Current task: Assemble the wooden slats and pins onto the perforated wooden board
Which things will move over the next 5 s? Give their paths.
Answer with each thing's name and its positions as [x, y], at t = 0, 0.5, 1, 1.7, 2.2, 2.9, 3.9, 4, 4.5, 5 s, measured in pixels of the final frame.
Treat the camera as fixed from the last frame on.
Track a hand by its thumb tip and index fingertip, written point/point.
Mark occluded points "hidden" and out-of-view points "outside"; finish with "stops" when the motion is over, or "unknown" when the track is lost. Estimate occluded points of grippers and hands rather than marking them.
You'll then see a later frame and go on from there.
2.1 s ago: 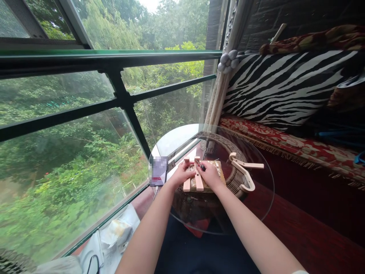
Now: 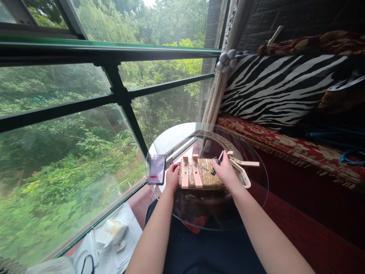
black-handled screwdriver: [217, 164] [216, 160] [206, 156] [204, 157] [203, 157] [195, 154] [191, 158] stops
wooden hook slat: [185, 173] [185, 173] [186, 173] [185, 173] [186, 173] [185, 178] stops
left hand: [180, 166]/[181, 165] [180, 166]/[180, 165] [179, 166]/[180, 165] [179, 166]/[179, 165] [179, 165]/[180, 165] [198, 172]/[196, 163] stops
right hand: [212, 159]/[217, 150] [208, 162]/[206, 165] [200, 158]/[202, 156] [199, 159]/[200, 158] [199, 159]/[200, 156] [198, 155]/[193, 143] [191, 157]/[192, 158] [192, 158]/[195, 158] [193, 154]/[191, 152] [194, 153]/[190, 152]

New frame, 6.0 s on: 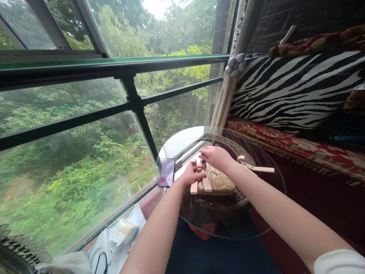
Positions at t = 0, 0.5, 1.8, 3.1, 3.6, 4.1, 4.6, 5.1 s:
left hand: [207, 175]/[204, 168] [207, 175]/[204, 168] [206, 175]/[204, 168] [206, 176]/[204, 167] [201, 169]/[203, 166] [204, 172]/[203, 167] stops
right hand: [200, 155]/[201, 154] [204, 155]/[204, 155] [203, 156]/[203, 154] [215, 171]/[216, 172] [207, 168]/[210, 173] [202, 173]/[205, 176] [211, 160]/[206, 153] [211, 158]/[206, 153]

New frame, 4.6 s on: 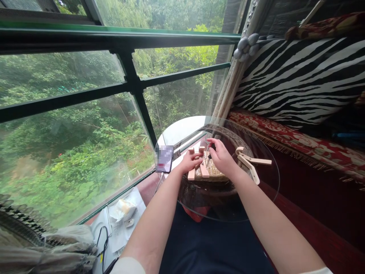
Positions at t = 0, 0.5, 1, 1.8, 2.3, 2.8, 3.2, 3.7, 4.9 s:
right hand: [211, 148]/[206, 141] [211, 146]/[206, 141] [208, 147]/[203, 142] [203, 154]/[199, 148] [210, 148]/[206, 141] [210, 148]/[206, 140] [207, 149]/[204, 141] [205, 149]/[203, 142] [204, 150]/[199, 141]

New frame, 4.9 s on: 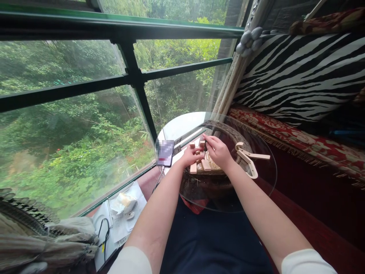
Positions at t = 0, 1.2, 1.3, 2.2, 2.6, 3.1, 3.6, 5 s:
gold-wrapped wooden board: [211, 164] [211, 164] [211, 164] [211, 164] [211, 164] [211, 164] [211, 159] [203, 160]
black-handled screwdriver: [205, 147] [206, 145] [206, 144] [207, 145] [208, 145] [217, 144] [231, 165] [225, 172]
wooden hook slat: [193, 167] [193, 167] [193, 167] [194, 167] [193, 168] [193, 168] [193, 165] [183, 157]
wooden hook slat: [205, 161] [205, 161] [205, 161] [205, 161] [205, 162] [205, 160] [205, 159] [194, 158]
left hand: [203, 156]/[202, 149] [203, 156]/[202, 149] [203, 156]/[202, 149] [203, 156]/[203, 149] [204, 155]/[202, 149] [204, 155]/[202, 149] [203, 155]/[203, 149] [177, 149]/[177, 148]
right hand: [206, 143]/[200, 135] [202, 145]/[201, 137] [204, 145]/[202, 136] [204, 144]/[200, 138] [204, 143]/[202, 138] [213, 142]/[215, 135] [233, 152]/[235, 149] [227, 158]/[228, 158]

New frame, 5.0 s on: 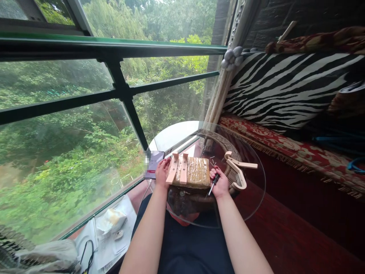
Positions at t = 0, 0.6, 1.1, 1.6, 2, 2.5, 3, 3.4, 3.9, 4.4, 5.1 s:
black-handled screwdriver: [214, 183] [222, 188] [231, 193] hidden hidden hidden [212, 195] hidden hidden hidden hidden
wooden hook slat: [238, 170] [239, 171] [222, 162] [202, 165] [206, 166] [205, 172] [197, 170] stops
left hand: [166, 161]/[166, 159] [171, 162]/[174, 160] [170, 161]/[173, 159] [170, 162]/[172, 162] stops
right hand: [215, 169]/[216, 168] [237, 168]/[243, 170] [221, 164]/[223, 159] [201, 165]/[205, 162] [209, 165]/[200, 159] [206, 172]/[209, 174] [196, 169]/[197, 176] [195, 167]/[199, 176] [195, 168]/[199, 177] [196, 169]/[199, 178] [203, 161]/[205, 170]

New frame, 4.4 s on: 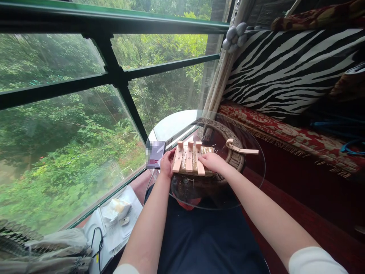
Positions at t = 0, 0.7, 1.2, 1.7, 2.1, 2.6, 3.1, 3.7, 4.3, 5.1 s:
small metal screw: hidden hidden hidden hidden [211, 147] [199, 152] [194, 155] [201, 150] hidden hidden
right hand: [199, 157]/[202, 165] [206, 149]/[208, 157] [216, 150]/[219, 153] [219, 153]/[219, 153] [211, 148]/[211, 148] [199, 153]/[199, 153] [194, 157]/[195, 158] [203, 148]/[203, 152] [202, 149]/[201, 154] [199, 149]/[199, 154]

